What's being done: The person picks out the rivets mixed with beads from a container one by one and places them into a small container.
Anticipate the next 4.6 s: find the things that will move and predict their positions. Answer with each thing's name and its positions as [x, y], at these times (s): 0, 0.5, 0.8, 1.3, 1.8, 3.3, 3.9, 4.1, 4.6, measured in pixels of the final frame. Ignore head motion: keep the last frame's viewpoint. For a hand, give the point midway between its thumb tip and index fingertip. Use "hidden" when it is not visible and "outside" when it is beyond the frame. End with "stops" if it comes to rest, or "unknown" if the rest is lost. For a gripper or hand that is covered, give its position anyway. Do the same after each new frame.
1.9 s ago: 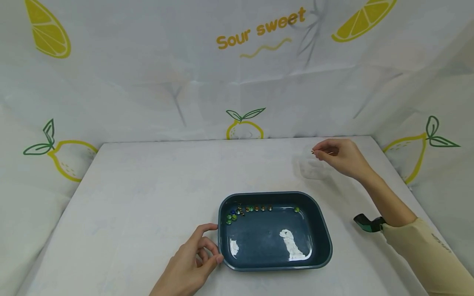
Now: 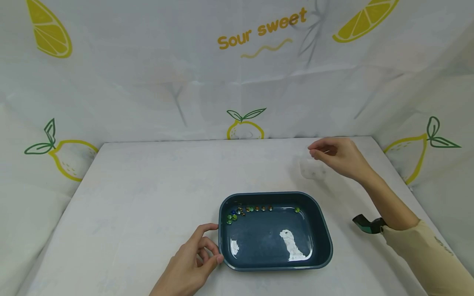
right hand: [317, 153] [310, 155] [302, 159] [291, 168] [279, 179] [251, 204] [248, 214] [247, 216] [248, 220]

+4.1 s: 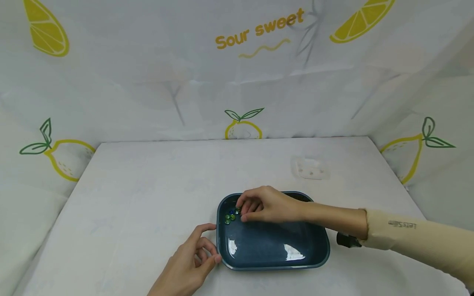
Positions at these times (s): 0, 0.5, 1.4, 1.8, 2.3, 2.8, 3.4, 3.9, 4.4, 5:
small metal rivet: hidden hidden hidden hidden hidden [242, 220] [243, 221] [245, 219] [246, 215] [251, 204]
right hand: [245, 216] [246, 219] [247, 220] [247, 220] [247, 221] [246, 224] [249, 225] [251, 222] [252, 218] [257, 208]

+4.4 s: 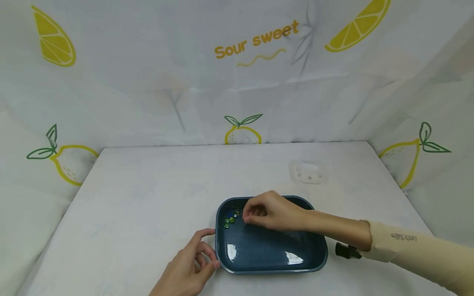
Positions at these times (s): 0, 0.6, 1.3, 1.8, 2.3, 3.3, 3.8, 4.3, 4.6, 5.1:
small metal rivet: [244, 220] [250, 208] [256, 194] [267, 181] [279, 173] [293, 161] [299, 158] [303, 156] [306, 156] [308, 157]
right hand: [250, 222] [255, 212] [263, 197] [275, 184] [287, 175] [300, 163] [305, 159] [310, 156] [312, 155] [314, 155]

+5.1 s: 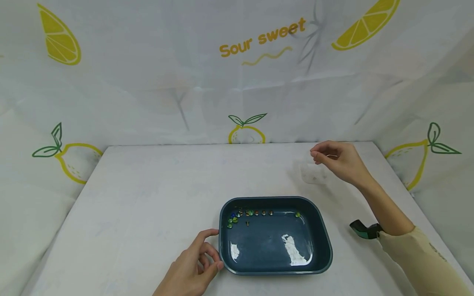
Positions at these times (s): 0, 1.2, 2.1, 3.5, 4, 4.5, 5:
right hand: [319, 155] [319, 159] [318, 159] [306, 164] [294, 171] [275, 182] [266, 189]

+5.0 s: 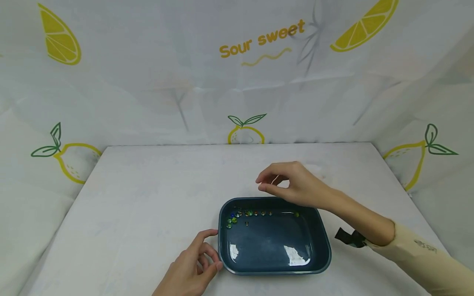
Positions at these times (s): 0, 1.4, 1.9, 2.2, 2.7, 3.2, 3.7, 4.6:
right hand: [265, 189] [247, 215] [246, 221] [247, 224] [250, 228] [251, 229] [253, 231] [255, 232]

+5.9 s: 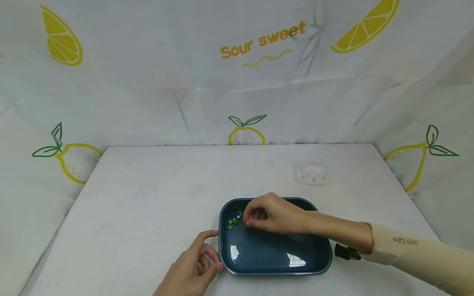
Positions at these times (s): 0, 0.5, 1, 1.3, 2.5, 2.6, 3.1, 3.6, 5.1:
small metal rivet: [245, 224] [246, 216] [249, 207] [253, 201] [273, 180] [275, 177] [285, 170] [295, 163] [312, 155]
right hand: [251, 225] [253, 218] [255, 211] [258, 206] [281, 183] [283, 181] [293, 173] [303, 166] [319, 157]

